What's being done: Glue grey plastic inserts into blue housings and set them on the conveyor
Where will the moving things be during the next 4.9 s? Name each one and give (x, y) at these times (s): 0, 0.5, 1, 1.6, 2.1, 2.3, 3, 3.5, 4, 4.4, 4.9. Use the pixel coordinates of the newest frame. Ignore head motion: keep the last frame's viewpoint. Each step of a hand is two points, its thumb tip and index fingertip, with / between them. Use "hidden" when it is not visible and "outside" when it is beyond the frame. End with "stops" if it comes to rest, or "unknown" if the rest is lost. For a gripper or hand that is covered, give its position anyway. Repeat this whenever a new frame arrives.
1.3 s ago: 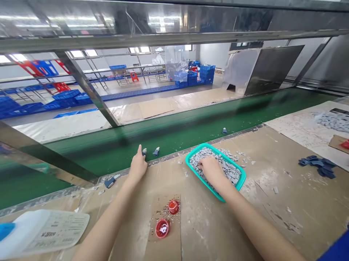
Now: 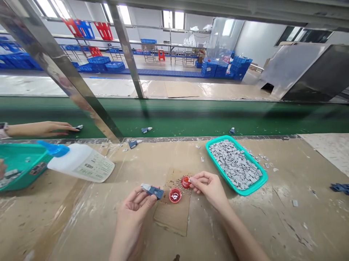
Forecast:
blue housing with grey tip: (153, 191) (163, 194) (183, 196) (192, 170) (174, 129) (171, 129) (159, 132) stops
blue housing with grey tip: (232, 130) (232, 130) (232, 130) (232, 130) (232, 130) (232, 130) (170, 159) (134, 202) (165, 198) (178, 200) (184, 195)
small grey plastic insert: (189, 180) (191, 180) (189, 196) hidden hidden hidden hidden hidden hidden hidden hidden
small grey plastic insert: hidden hidden hidden hidden hidden hidden (197, 171) (189, 179) (189, 183) (184, 197) hidden
left hand: (156, 194)/(151, 187) (168, 197)/(161, 192) (187, 202)/(180, 194) (188, 177)/(194, 163) (174, 132)/(175, 126) (186, 128)/(184, 124) (163, 164)/(165, 153) (136, 203)/(132, 192) (167, 201)/(160, 194) (181, 203)/(174, 196) (186, 199)/(182, 191)
right hand: (190, 178)/(192, 182) (192, 178)/(194, 183) (189, 194)/(192, 198) (210, 168)/(207, 169) (218, 159)/(217, 161) (223, 154)/(220, 153) (198, 171)/(196, 173) (191, 178)/(192, 180) (191, 182)/(191, 184) (187, 195)/(187, 196) (187, 198)/(187, 193)

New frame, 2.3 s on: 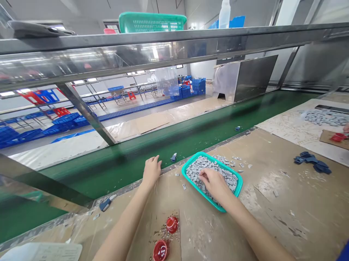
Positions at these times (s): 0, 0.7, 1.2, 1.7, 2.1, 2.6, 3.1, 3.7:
blue housing with grey tip: (149, 169) (131, 182) (131, 182) (131, 182) (131, 182) (131, 182) (131, 182) hidden
blue housing with grey tip: (174, 157) (120, 230) outside outside outside outside (149, 233) (148, 173)
small grey plastic insert: hidden (177, 210) (175, 224) (170, 233) (163, 258) hidden hidden hidden
left hand: (164, 161)/(161, 157) (130, 226)/(135, 208) outside outside outside (166, 260)/(162, 250) (159, 228)/(156, 209) (151, 172)/(149, 167)
right hand: (202, 176)/(199, 176) (178, 210)/(178, 213) (173, 223)/(179, 222) (169, 231)/(174, 231) (163, 255)/(169, 253) (165, 258)/(171, 247) (190, 198)/(187, 198) (203, 177)/(202, 178)

